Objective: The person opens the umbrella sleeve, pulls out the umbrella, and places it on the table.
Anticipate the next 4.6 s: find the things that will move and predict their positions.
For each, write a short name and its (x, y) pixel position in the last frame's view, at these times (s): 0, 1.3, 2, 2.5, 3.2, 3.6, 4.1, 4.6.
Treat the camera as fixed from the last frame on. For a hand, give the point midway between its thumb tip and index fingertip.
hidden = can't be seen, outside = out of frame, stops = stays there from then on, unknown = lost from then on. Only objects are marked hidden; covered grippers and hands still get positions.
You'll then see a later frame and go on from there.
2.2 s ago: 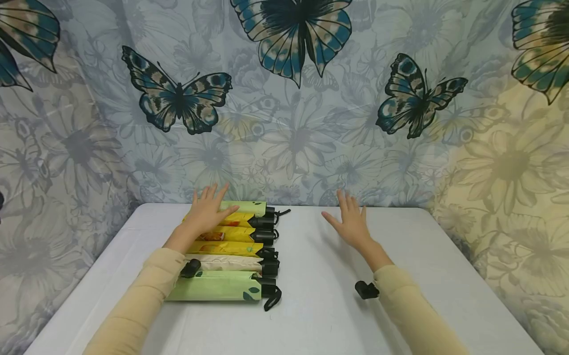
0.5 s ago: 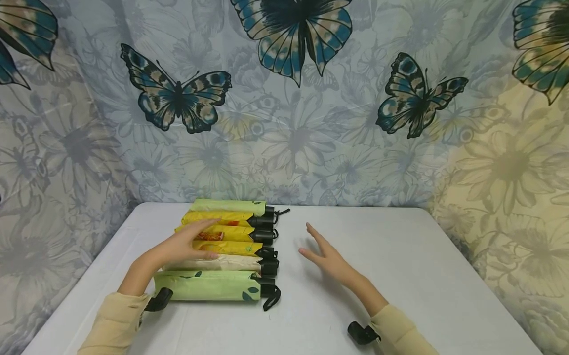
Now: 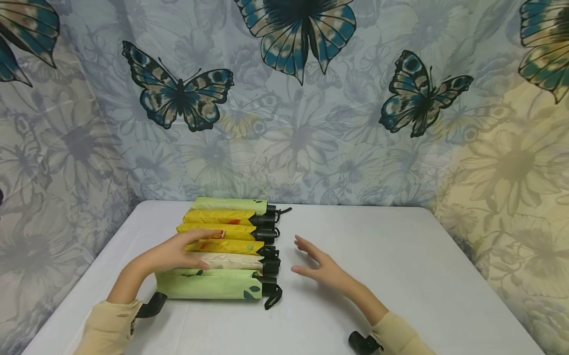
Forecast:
left hand: (222, 250) (213, 276) stops
right hand: (302, 252) (285, 283) (278, 284) (276, 286) stops

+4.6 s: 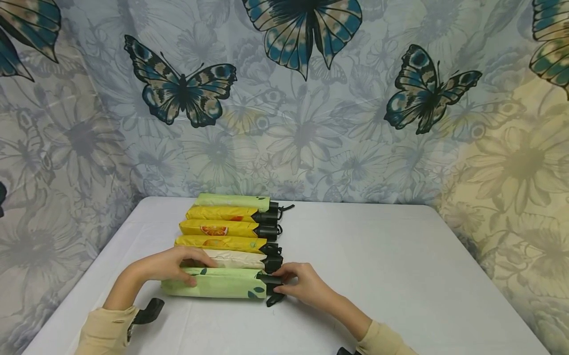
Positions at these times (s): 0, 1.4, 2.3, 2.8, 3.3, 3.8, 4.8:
black folded umbrella with yellow tip: (271, 284) (277, 283) (284, 283) (288, 282) (291, 280) (298, 280) (319, 278)
right hand: (279, 286) (295, 285) (310, 282) (320, 277) (333, 274) (339, 274) (372, 265)

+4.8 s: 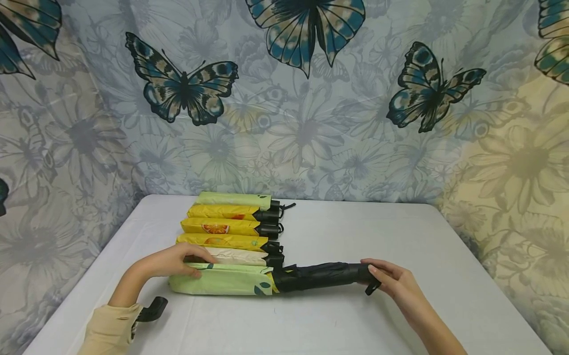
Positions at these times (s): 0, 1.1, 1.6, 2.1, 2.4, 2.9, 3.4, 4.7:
black folded umbrella with yellow tip: (320, 276) (350, 271) (353, 273) (354, 274) (355, 274) (355, 277) stops
right hand: (374, 264) (412, 258) (412, 261) (411, 263) (411, 265) (411, 271) (412, 272) (408, 264)

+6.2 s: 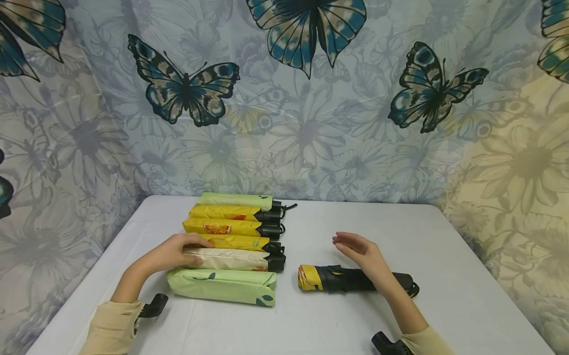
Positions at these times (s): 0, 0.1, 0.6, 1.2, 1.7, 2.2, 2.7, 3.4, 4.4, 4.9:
left hand: (216, 256) (215, 256) (216, 256) (216, 256) (216, 256) (216, 258) (215, 258) (215, 258) (198, 257) (199, 259)
right hand: (345, 240) (340, 240) (317, 240) (298, 247) (289, 253) (286, 255) (283, 259) (280, 265) stops

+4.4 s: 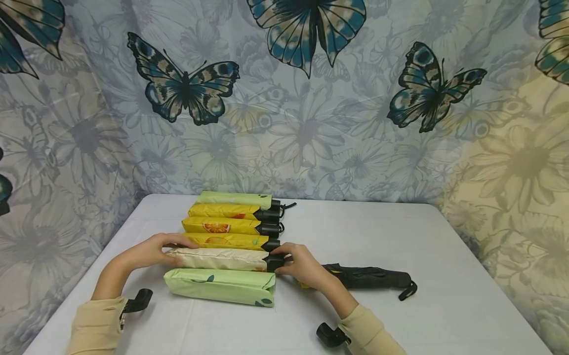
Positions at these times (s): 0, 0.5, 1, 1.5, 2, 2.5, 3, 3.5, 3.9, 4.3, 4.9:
black folded umbrella with green tip: (275, 262) (275, 262) (275, 263) (275, 262) (277, 257) (279, 256) (282, 255) (287, 255) (291, 254) (294, 253) (297, 251)
right hand: (279, 264) (280, 265) (280, 266) (281, 263) (285, 255) (291, 255) (300, 252) (312, 248) (321, 245) (328, 240) (333, 239)

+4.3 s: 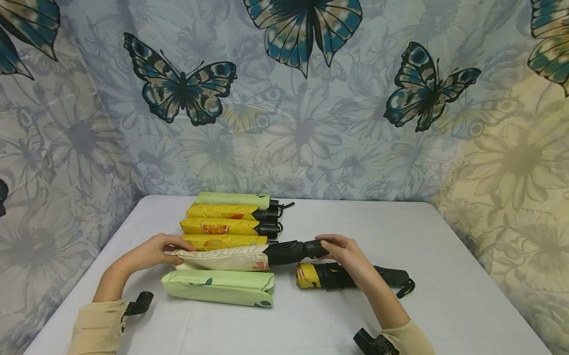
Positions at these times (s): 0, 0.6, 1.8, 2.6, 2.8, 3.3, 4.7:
black folded umbrella with green tip: (293, 252) (295, 250) (306, 248) (325, 247) (333, 246) (345, 246) (350, 255)
right hand: (326, 239) (331, 238) (354, 231) (381, 228) (389, 229) (402, 234) (405, 250)

